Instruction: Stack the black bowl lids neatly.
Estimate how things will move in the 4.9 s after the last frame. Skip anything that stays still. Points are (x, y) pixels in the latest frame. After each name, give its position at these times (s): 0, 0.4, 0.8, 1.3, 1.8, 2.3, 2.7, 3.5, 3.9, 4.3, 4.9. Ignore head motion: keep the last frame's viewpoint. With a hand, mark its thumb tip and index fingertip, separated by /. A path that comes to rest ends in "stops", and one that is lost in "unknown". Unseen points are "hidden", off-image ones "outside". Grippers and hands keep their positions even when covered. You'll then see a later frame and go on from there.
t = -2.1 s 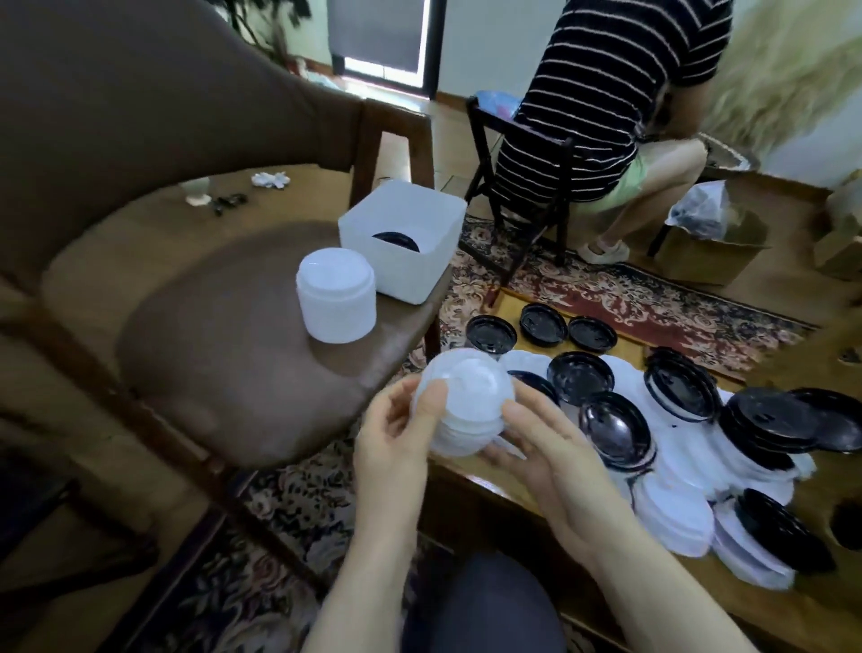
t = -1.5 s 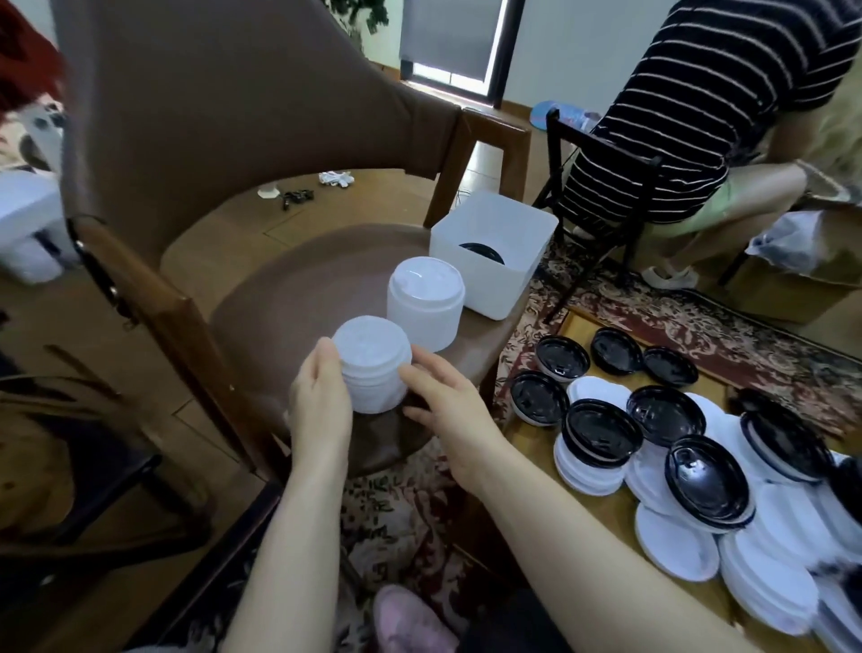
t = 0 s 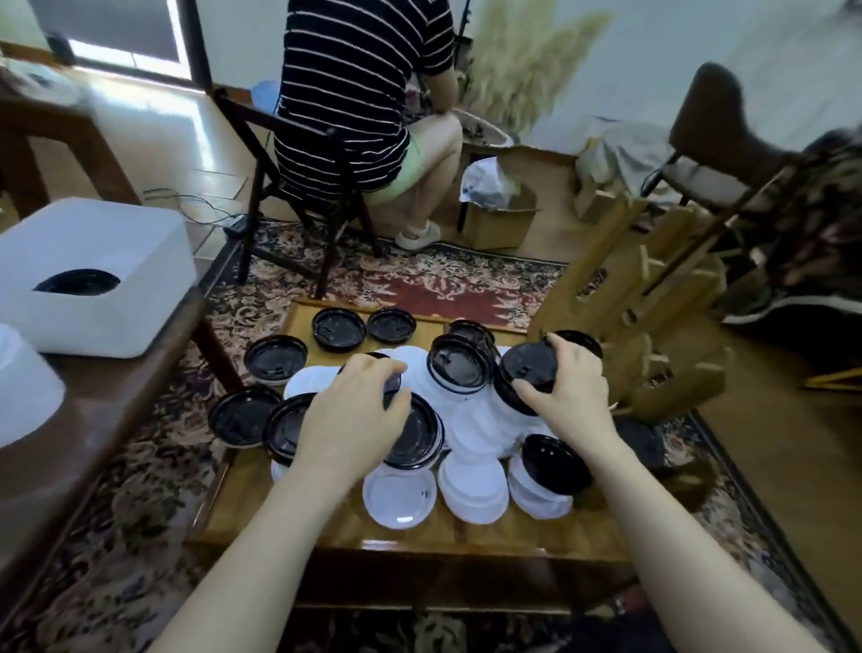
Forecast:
stack of black lids: (528, 372) (525, 373) (475, 372) (372, 386) (376, 387) (419, 409) (425, 430) (429, 432) (427, 420) (396, 394) (381, 390)
black lid: (459, 362) (459, 362) (459, 362) (455, 361) (499, 346) (470, 391) (458, 396) (436, 421) (433, 409) (403, 385) (385, 381)
white lid: hidden hidden (536, 361) (536, 361) (536, 361) (536, 361) (536, 361) (536, 361) (536, 361) (539, 363) (517, 348)
left hand: (405, 378)/(406, 358) (407, 374)/(410, 353) (452, 376)/(456, 366) (368, 365)/(367, 362) (374, 368)/(380, 362) (418, 379)/(430, 376) (412, 381)/(435, 385) (441, 399)/(439, 399) (433, 390)/(433, 385) (396, 354)/(405, 358) (374, 352)/(383, 355)
right hand: (515, 377)/(548, 335) (502, 369)/(547, 333) (449, 376)/(480, 339) (453, 381)/(462, 362) (528, 346)/(519, 350) (489, 384)/(477, 382) (478, 391)/(467, 385) (457, 404)/(458, 421) (555, 373)/(547, 346) (550, 399)/(549, 399) (529, 389)/(530, 388)

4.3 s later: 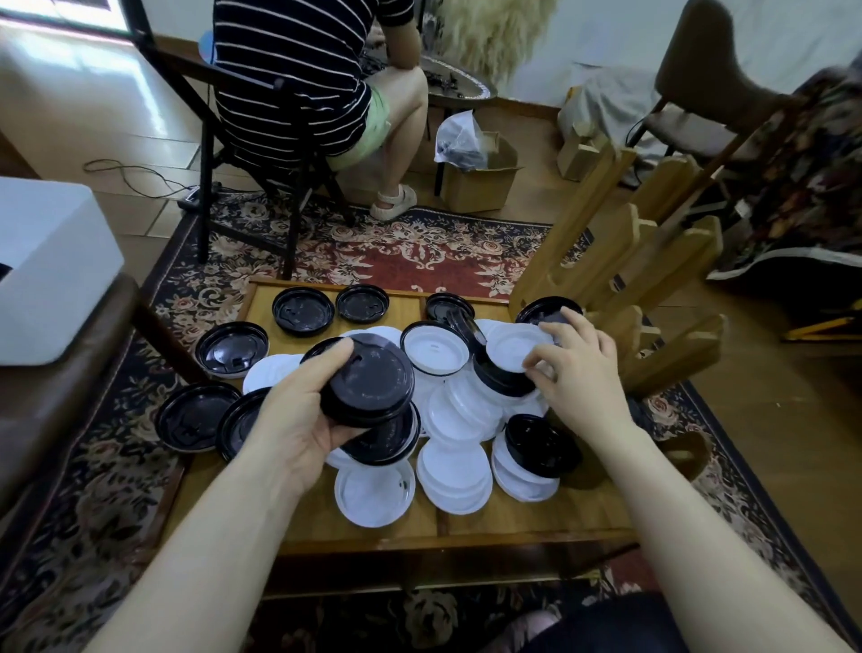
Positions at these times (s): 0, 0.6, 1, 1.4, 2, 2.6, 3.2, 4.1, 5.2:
stack of black lids: (366, 382) (346, 378) (292, 368) (249, 363) (326, 366) (383, 381) (394, 404) (407, 414) (423, 417)
black lid: (368, 377) (344, 373) (288, 360) (239, 354) (314, 359) (377, 373) hidden hidden hidden
white lid: (519, 346) (493, 332) (459, 325) (339, 342) (335, 356) (332, 368) stops
black lid: (550, 319) (550, 319) (550, 319) (550, 319) (543, 323) (468, 308) (442, 397) (409, 407) hidden
black lid: (502, 376) (502, 376) (502, 376) (502, 376) (502, 376) (502, 376) (502, 376) (503, 371) (438, 395)
left hand: (357, 343)/(369, 346) (331, 342)/(343, 344) (274, 337)/(278, 339) (226, 339)/(229, 344) (311, 342)/(322, 337) (369, 350)/(386, 349) (394, 369)/(417, 375) (406, 390)/(408, 385) (417, 376)/(427, 385)
right hand: (533, 378)/(532, 378) (509, 371)/(510, 371) (473, 363)/(476, 363) (360, 366)/(364, 363) (567, 365)/(558, 347) (492, 356)/(488, 354) (462, 368)/(448, 370) (503, 380)/(501, 383) (462, 386)/(460, 402)

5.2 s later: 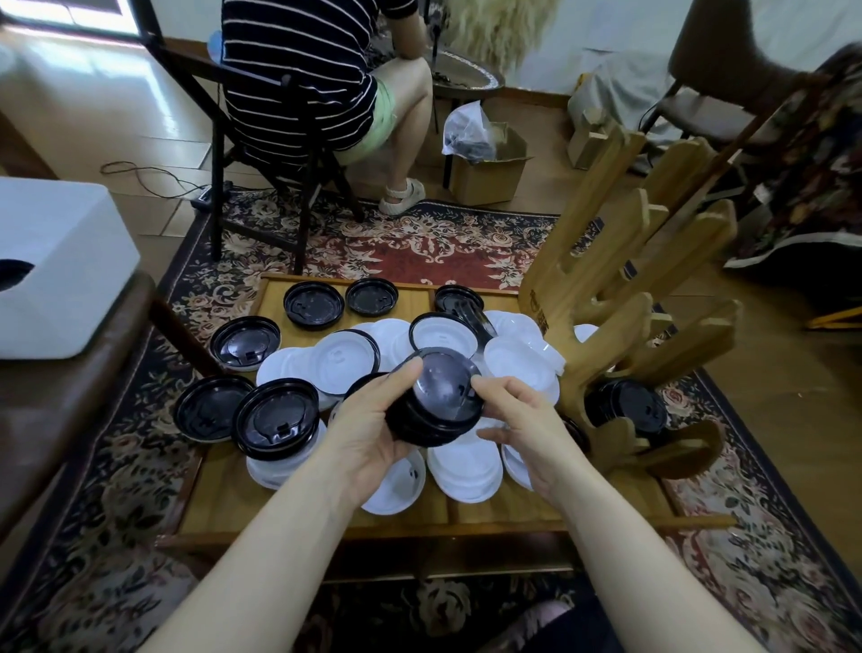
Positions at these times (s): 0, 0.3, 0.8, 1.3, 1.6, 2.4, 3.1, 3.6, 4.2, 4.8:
stack of black lids: (431, 407) (434, 411) (425, 409) (423, 413) (427, 415) (456, 422) (445, 404) (303, 333) (280, 337) (356, 364)
black lid: (446, 385) (436, 403) (427, 405) (424, 409) (428, 411) hidden hidden hidden hidden hidden
black lid: (545, 435) (545, 435) (544, 432) (540, 428) (561, 407) (458, 412) (447, 397) (299, 319) (274, 325) (353, 354)
white lid: (443, 335) (443, 335) (443, 335) (443, 335) (443, 335) (443, 335) (443, 335) (438, 338) (432, 451) (549, 450)
left hand: (424, 366)/(435, 375) (436, 390)/(438, 384) (428, 393)/(426, 380) (419, 383)/(418, 374) (426, 386)/(426, 378) (448, 391)/(454, 388) (451, 394)/(446, 353) (285, 311)/(290, 304) (252, 312)/(268, 301) (336, 338)/(348, 334)
right hand: (469, 376)/(468, 392) (459, 385)/(464, 385) (531, 438)/(534, 412) (546, 436)/(550, 429) (572, 415)/(577, 422) (503, 407)/(491, 399) (492, 382)/(472, 374) (456, 373)/(457, 364) (465, 477)/(466, 478) (570, 475)/(577, 476)

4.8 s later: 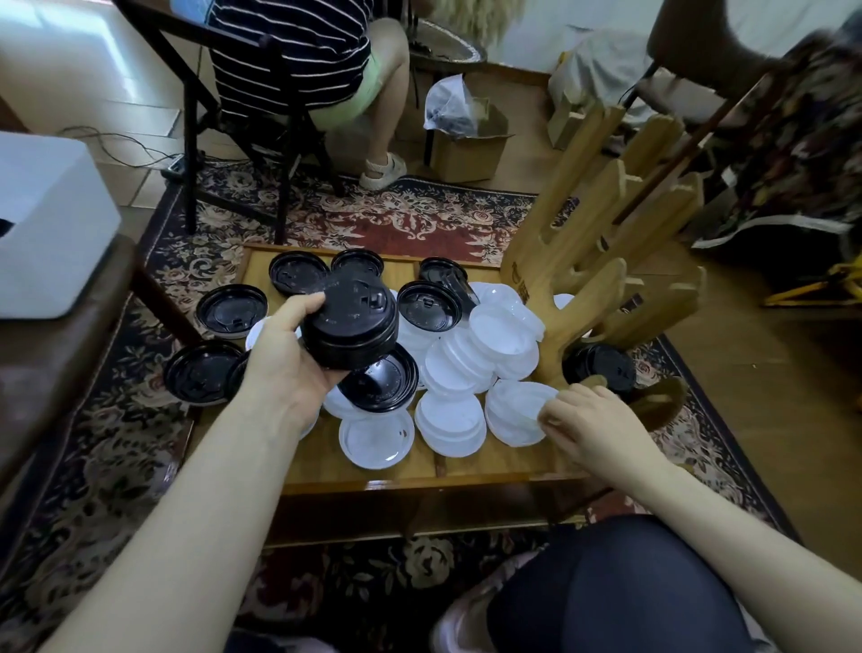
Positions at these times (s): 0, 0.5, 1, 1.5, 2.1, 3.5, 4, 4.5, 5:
stack of black lids: (350, 323) (360, 327) (356, 322) (380, 336) (345, 325) (346, 317) (368, 327) (394, 339) (377, 327)
black lid: (350, 310) (361, 315) (358, 310) (382, 325) (346, 312) (347, 303) (369, 314) (396, 326) hidden
white lid: (531, 404) (511, 401) (511, 401) (511, 401) hidden hidden hidden hidden hidden
black lid: (430, 306) (430, 306) (441, 292) (430, 300) (418, 308) (425, 314) (431, 278) (448, 279) (390, 311)
white lid: hidden hidden (433, 306) (443, 303) (530, 391) stops
left hand: (331, 298)/(343, 294) (344, 301)/(353, 297) (342, 300)/(351, 293) (361, 308)/(362, 297) (322, 299)/(318, 291) (328, 290)/(338, 280) (352, 300)/(363, 290) (375, 300)/(384, 296) (356, 280)/(388, 298)
right hand: (549, 430)/(555, 429) (484, 350)/(484, 333) (442, 311)/(442, 310) (478, 298)/(462, 293) (422, 337)/(423, 336) (444, 288)/(448, 294) (466, 253)/(469, 261) (489, 275)/(490, 280) (406, 350)/(401, 332)

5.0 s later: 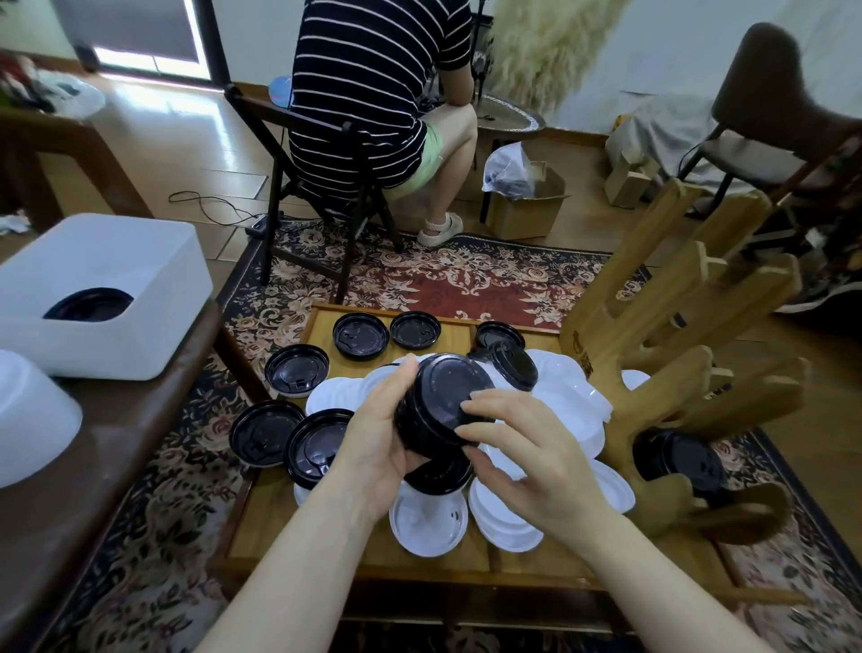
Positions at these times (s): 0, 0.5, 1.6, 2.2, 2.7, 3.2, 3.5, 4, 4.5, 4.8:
stack of black lids: (439, 409) (451, 411) (430, 383) (432, 400) (444, 396) (433, 396) (427, 369) (410, 347) (409, 347) (418, 354)
black lid: (454, 394) (452, 401) (434, 371) hidden hidden hidden hidden hidden hidden hidden
black lid: (512, 365) (512, 365) (520, 343) (467, 374) (449, 380) (436, 381) (430, 352) (410, 327) (408, 327) (418, 335)
black lid: hidden hidden (494, 352) (494, 352) (494, 352) (494, 352) (494, 352) (487, 338) (494, 331) (454, 287)
left hand: (422, 361)/(450, 377) (455, 396)/(443, 361) (416, 359)/(413, 335) (417, 363)/(422, 343) (436, 369)/(431, 347) (451, 395)/(428, 348) (428, 357)/(412, 326) (397, 320)/(393, 311) (396, 321)/(391, 314) (405, 327)/(402, 317)
right hand: (468, 437)/(465, 420) (466, 436)/(475, 367) (505, 337)/(527, 312) (454, 395)/(462, 336) (469, 370)/(476, 335) (469, 391)/(459, 369) (502, 322)/(508, 312) (471, 350)/(496, 343) (511, 322)/(506, 322) (476, 298)/(461, 280)

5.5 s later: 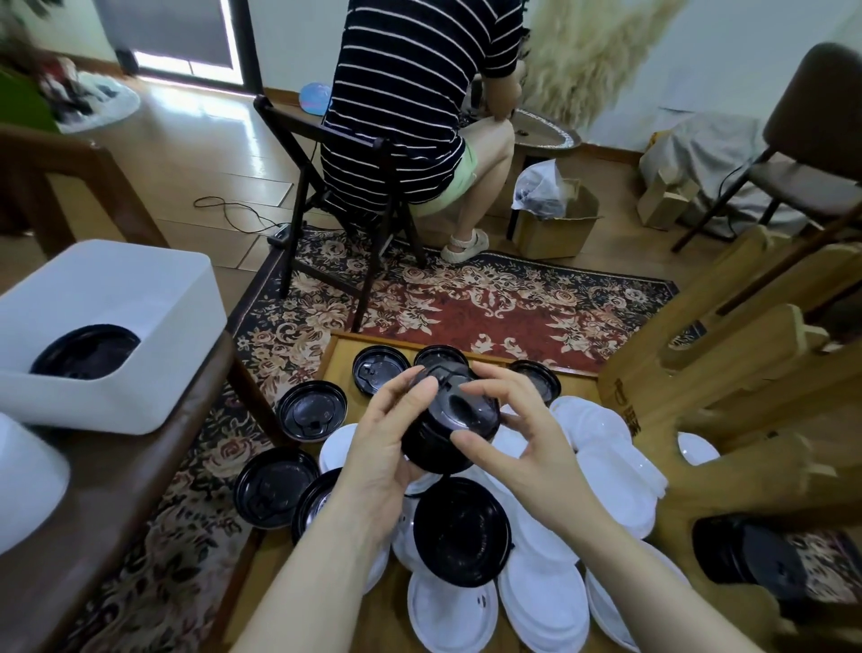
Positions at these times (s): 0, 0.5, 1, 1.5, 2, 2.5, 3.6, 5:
stack of black lids: (446, 423) (452, 416) (434, 390) (424, 385) (430, 380) (436, 413) (439, 425) (371, 390)
black lid: (458, 400) (456, 403) (437, 377) (427, 370) (430, 365) hidden hidden hidden
black lid: (533, 381) (533, 381) (526, 378) (523, 377) (509, 318) (477, 382) (440, 411) (372, 373)
left hand: (437, 386)/(433, 371) (464, 412)/(442, 361) (436, 385)/(416, 342) (423, 372)/(405, 336) (425, 367)/(410, 332) (432, 382)/(422, 352) (427, 401)/(427, 377) (363, 369)/(349, 346)
right hand: (455, 431)/(457, 394) (479, 421)/(471, 377) (518, 385)/(517, 376) (532, 396)/(528, 399) (533, 330)/(531, 328) (512, 384)/(489, 362) (477, 407)/(461, 388) (461, 351)/(457, 353)

